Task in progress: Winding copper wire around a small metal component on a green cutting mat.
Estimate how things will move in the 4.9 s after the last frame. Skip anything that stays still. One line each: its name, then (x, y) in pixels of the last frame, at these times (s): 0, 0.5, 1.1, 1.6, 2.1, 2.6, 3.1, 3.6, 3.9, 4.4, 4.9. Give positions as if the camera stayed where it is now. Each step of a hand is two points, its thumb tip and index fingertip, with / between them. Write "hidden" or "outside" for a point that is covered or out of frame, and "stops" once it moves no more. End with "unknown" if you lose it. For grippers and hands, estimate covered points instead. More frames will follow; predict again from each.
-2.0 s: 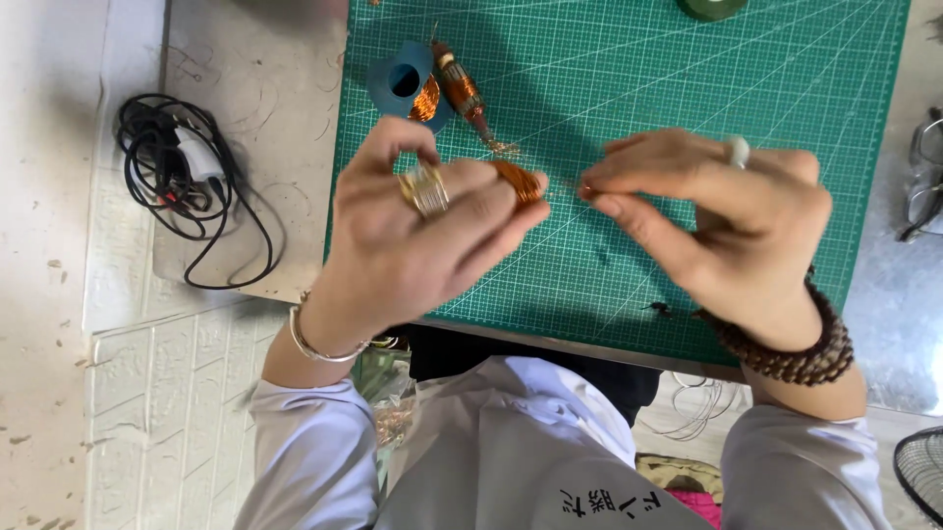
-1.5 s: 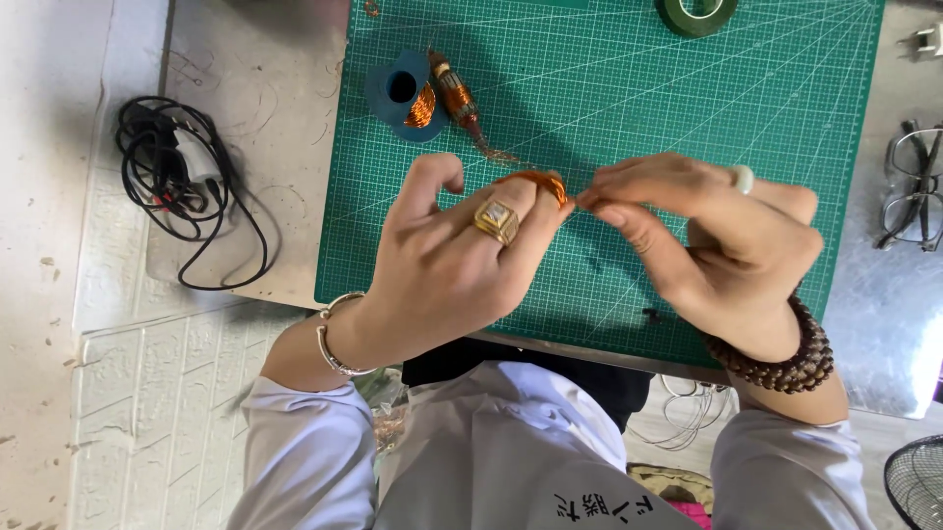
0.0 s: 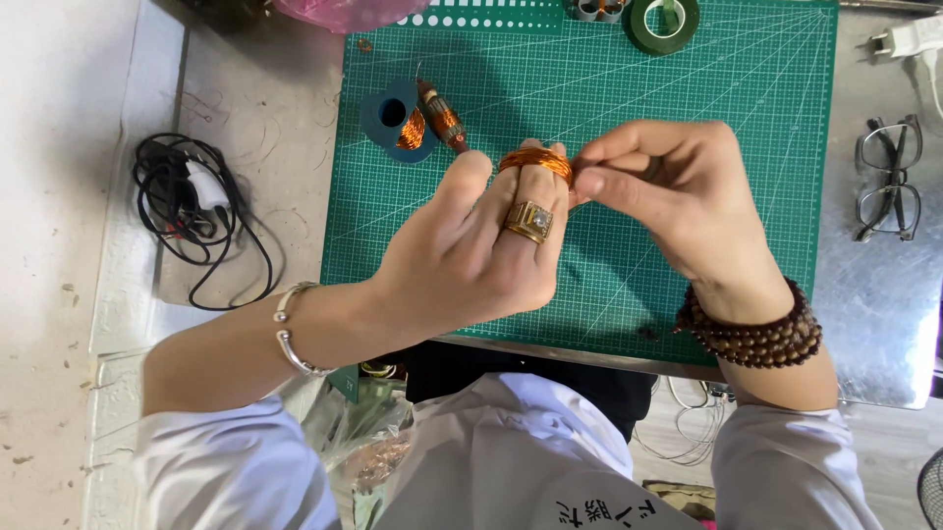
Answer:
copper wire coil: (536, 162) (546, 152) (491, 127) (538, 168) (544, 164) (535, 167) (527, 170) (526, 167) (537, 158) (530, 140) (544, 147)
left hand: (553, 162)/(528, 207) (552, 155)/(527, 157) (486, 124)/(468, 149) (522, 213)/(581, 179) (563, 170)/(523, 184) (543, 161)/(529, 211) (578, 179)/(516, 200) (533, 182)/(516, 219) (557, 196)/(527, 203) (562, 170)/(512, 221) (534, 185)/(504, 213)
right hand: (582, 185)/(577, 165) (568, 194)/(560, 184) (609, 154)/(608, 161) (577, 177)/(564, 183) (583, 177)/(572, 190) (559, 184)/(553, 174) (584, 169)/(570, 170) (569, 191)/(592, 168) (579, 176)/(590, 180) (591, 185)/(590, 149) (600, 191)/(599, 198)

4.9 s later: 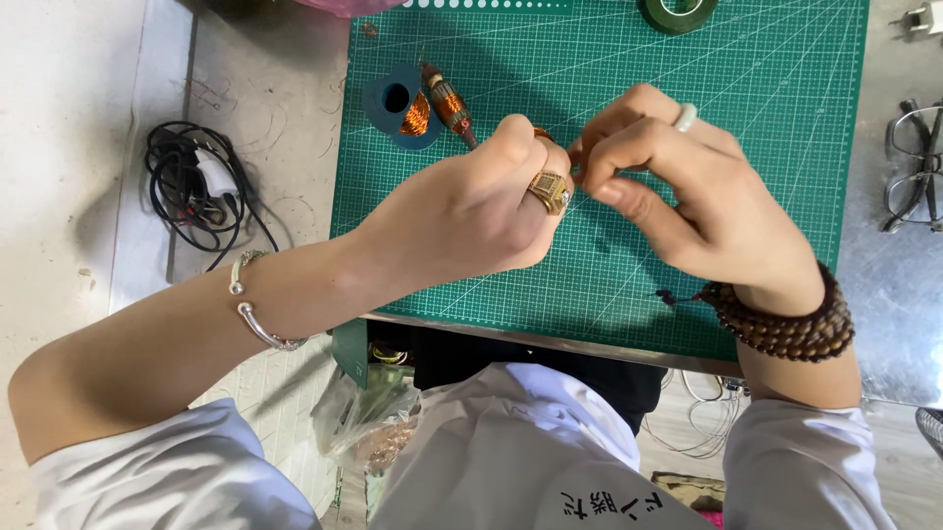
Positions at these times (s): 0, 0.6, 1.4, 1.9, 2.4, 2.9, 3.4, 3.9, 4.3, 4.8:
copper wire coil: (542, 135) (524, 156) (499, 186) (514, 192) (517, 177) (537, 214) (538, 132) (522, 149) (553, 108) (574, 108)
left hand: (531, 176)/(502, 204) (558, 228)/(519, 253) (562, 226)/(479, 246) (580, 238)/(501, 238) (572, 208)/(494, 209) (501, 256)/(583, 225) (556, 169)/(530, 150) (569, 192)/(499, 171) (538, 152)/(597, 100) (584, 151)/(519, 199)
right hand: (600, 181)/(600, 189) (642, 219)/(635, 219) (581, 207)/(583, 205) (623, 196)/(619, 209) (623, 189)/(591, 197) (598, 198)/(581, 196) (585, 197)/(571, 190) (575, 183)/(571, 172) (589, 175)/(573, 175) (617, 177)/(607, 169)

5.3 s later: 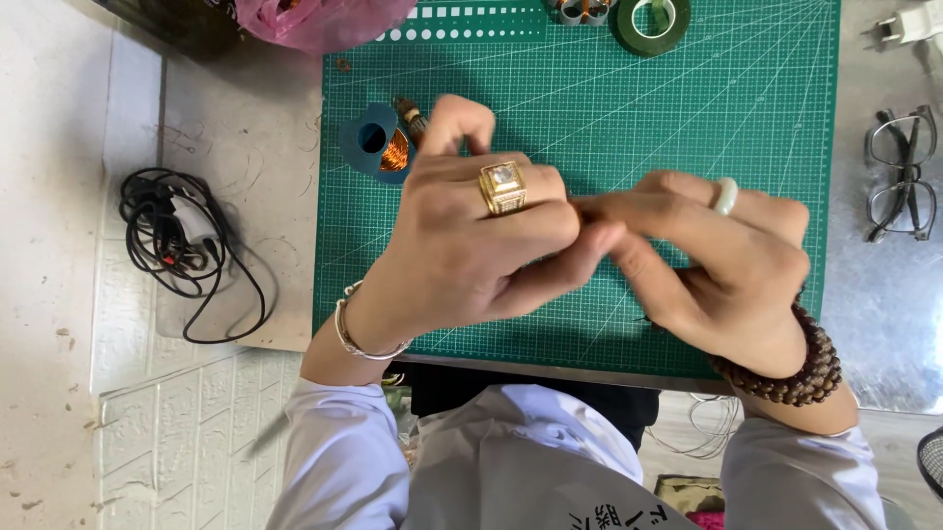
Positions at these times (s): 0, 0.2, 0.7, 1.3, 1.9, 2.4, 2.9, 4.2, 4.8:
copper wire coil: (566, 170) (573, 168) hidden hidden hidden (584, 170) (590, 174) (616, 173) (613, 180)
left hand: (611, 216)/(534, 251) (626, 174)/(552, 198) (598, 172)/(530, 216) (591, 177)/(534, 215) (623, 200)/(549, 193) (602, 186)/(565, 189) (570, 174)/(579, 200) (612, 188)/(609, 194) (626, 213)/(602, 193)
right hand: (597, 225)/(591, 210) (617, 167)/(609, 174) (645, 156)/(629, 157) (616, 194)/(608, 175) (630, 190)/(634, 174) (626, 204)/(652, 187) (619, 209)/(634, 202) (656, 194)/(671, 214) (650, 182)/(672, 213)

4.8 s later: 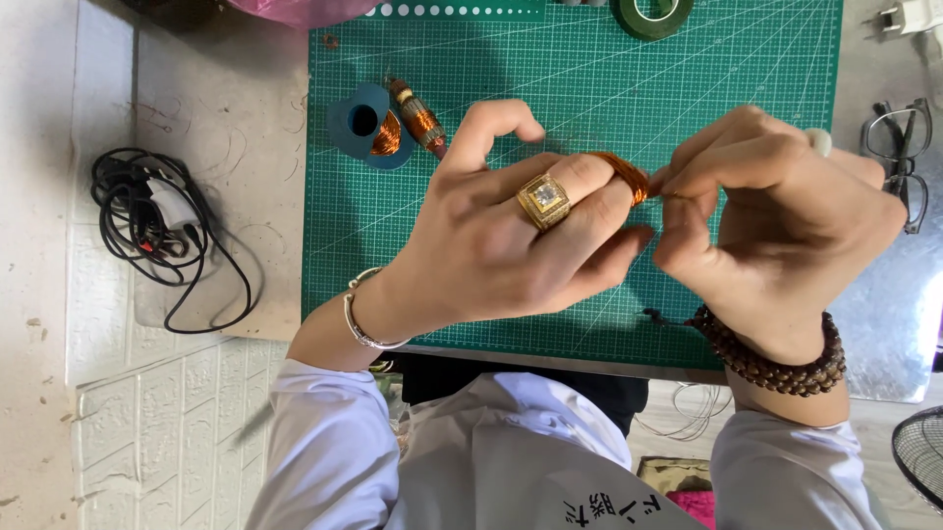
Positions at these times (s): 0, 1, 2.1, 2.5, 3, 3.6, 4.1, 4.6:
copper wire coil: (626, 174) (586, 185) (569, 182) (556, 185) (523, 136) (487, 50) (616, 167) (587, 232)
left hand: (639, 210)/(616, 188) (603, 190)/(569, 204) (567, 201)/(571, 227) (579, 211)/(560, 216) (537, 162)/(506, 189) (469, 130)/(540, 35) (619, 198)/(603, 176) (595, 259)/(578, 277)
right hand: (664, 177)/(686, 210) (658, 218)/(645, 224) (742, 193)/(706, 191) (734, 184)/(704, 166) (824, 153)/(807, 137) (619, 138)/(596, 150) (688, 180)/(663, 182) (664, 179)/(657, 208)

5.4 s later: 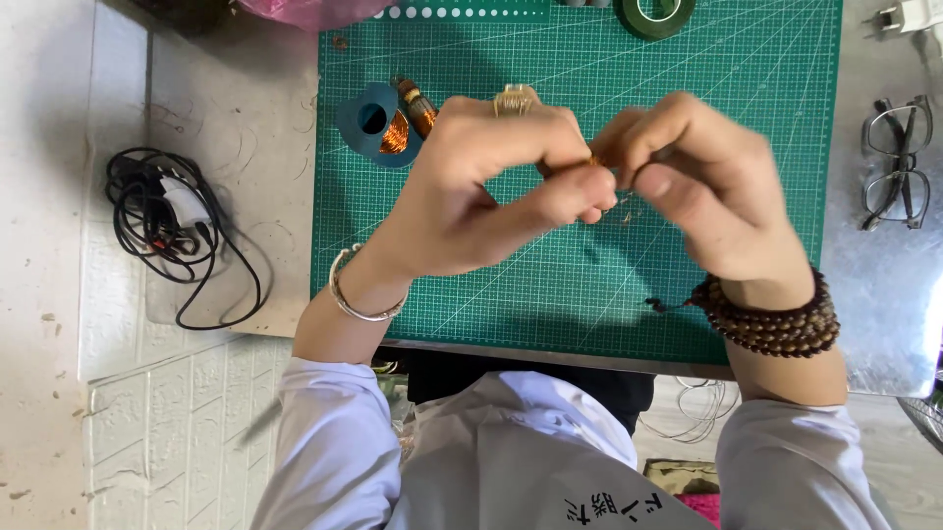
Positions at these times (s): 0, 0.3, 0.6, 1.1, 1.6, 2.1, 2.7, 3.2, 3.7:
copper wire coil: (597, 162) (594, 151) (575, 155) (592, 107) (577, 214) (570, 52) (580, 174) (559, 217) hidden
left hand: (606, 181)/(591, 212) (575, 155)/(593, 184) (548, 172)/(578, 187) (600, 134)/(611, 142) (577, 239)/(568, 256) (549, 107)/(576, 85) (562, 180)/(591, 209) (543, 194)/(523, 246) (584, 198)/(518, 236)
right hand: (647, 172)/(634, 176) (625, 183)/(605, 119) (581, 181)/(570, 120) (633, 134)/(637, 131) (668, 162)/(671, 177) (551, 179)/(572, 180) (657, 179)/(655, 171) (660, 222)/(660, 213) (637, 194)/(646, 195)

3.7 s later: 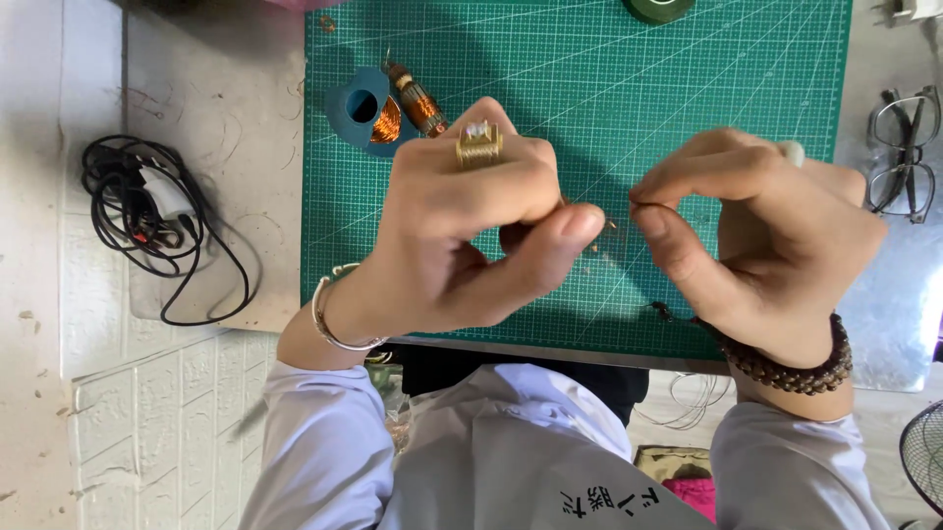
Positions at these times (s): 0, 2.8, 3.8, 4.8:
copper wire coil: hidden hidden (567, 218) (538, 100)
left hand: (589, 208)/(516, 246) (531, 150)/(488, 211) (595, 219)/(522, 251) (563, 106)/(493, 165)
right hand: (643, 198)/(652, 198) (870, 273)/(795, 279) (590, 202)/(591, 200) (630, 153)/(624, 148)

